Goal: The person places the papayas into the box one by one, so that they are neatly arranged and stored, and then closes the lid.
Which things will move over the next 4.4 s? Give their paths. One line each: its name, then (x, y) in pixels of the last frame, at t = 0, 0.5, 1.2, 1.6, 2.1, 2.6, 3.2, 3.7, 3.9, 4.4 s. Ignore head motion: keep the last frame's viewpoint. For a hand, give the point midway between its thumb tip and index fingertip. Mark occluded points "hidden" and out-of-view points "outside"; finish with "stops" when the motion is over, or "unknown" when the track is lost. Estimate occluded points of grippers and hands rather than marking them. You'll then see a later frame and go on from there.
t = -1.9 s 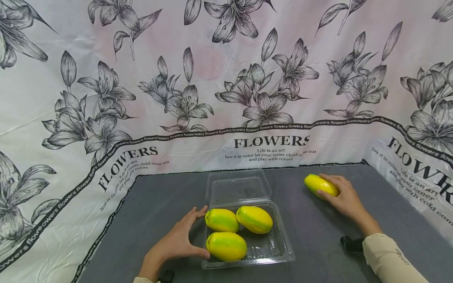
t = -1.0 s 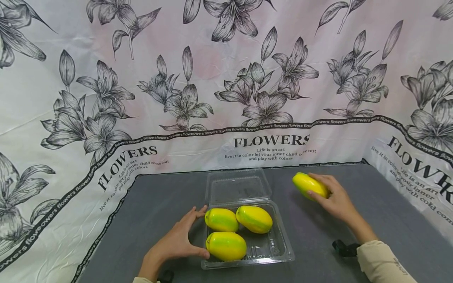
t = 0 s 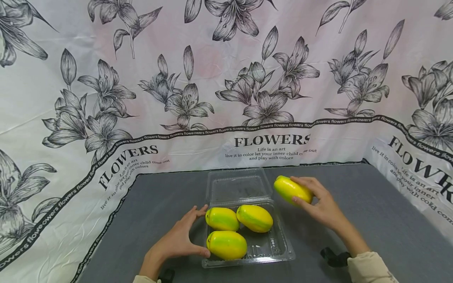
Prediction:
yellow-green papaya: (293, 190) (279, 200) (261, 230) (261, 235) (262, 239) (262, 240) (260, 236) stops
right hand: (295, 188) (281, 196) (262, 226) (261, 233) (265, 238) (266, 226) (277, 188) (271, 183) (269, 182) (265, 180)

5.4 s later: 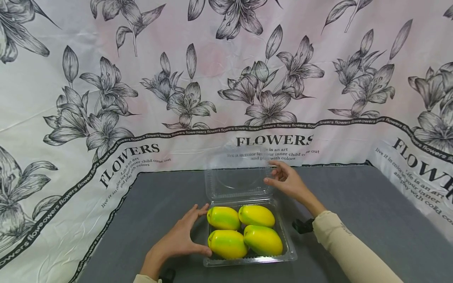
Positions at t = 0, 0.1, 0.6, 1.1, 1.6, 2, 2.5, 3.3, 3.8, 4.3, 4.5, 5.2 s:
clear plastic box with hinged lid: (247, 219) (247, 219) (247, 218) (247, 217) (246, 216) (245, 217) (244, 215) (242, 214) (242, 213) (242, 212) (242, 211) (242, 209)
left hand: (215, 226) (215, 226) (215, 224) (215, 222) (215, 220) (213, 217) (212, 214) (208, 214) (211, 219) stops
right hand: (269, 170) (269, 170) (273, 170) (277, 175) (283, 188) (284, 201) (283, 217) (284, 214) (282, 219) stops

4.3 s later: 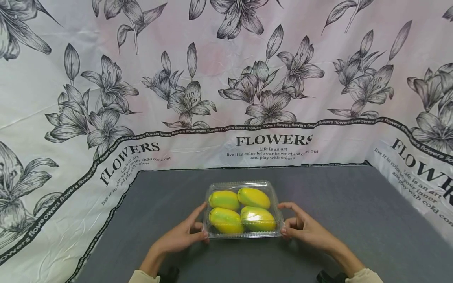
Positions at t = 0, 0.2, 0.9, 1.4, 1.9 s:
left hand: (212, 214) (212, 214) (211, 217) (211, 228) (211, 231)
right hand: (282, 217) (282, 216) (282, 217) (283, 227) (283, 227)

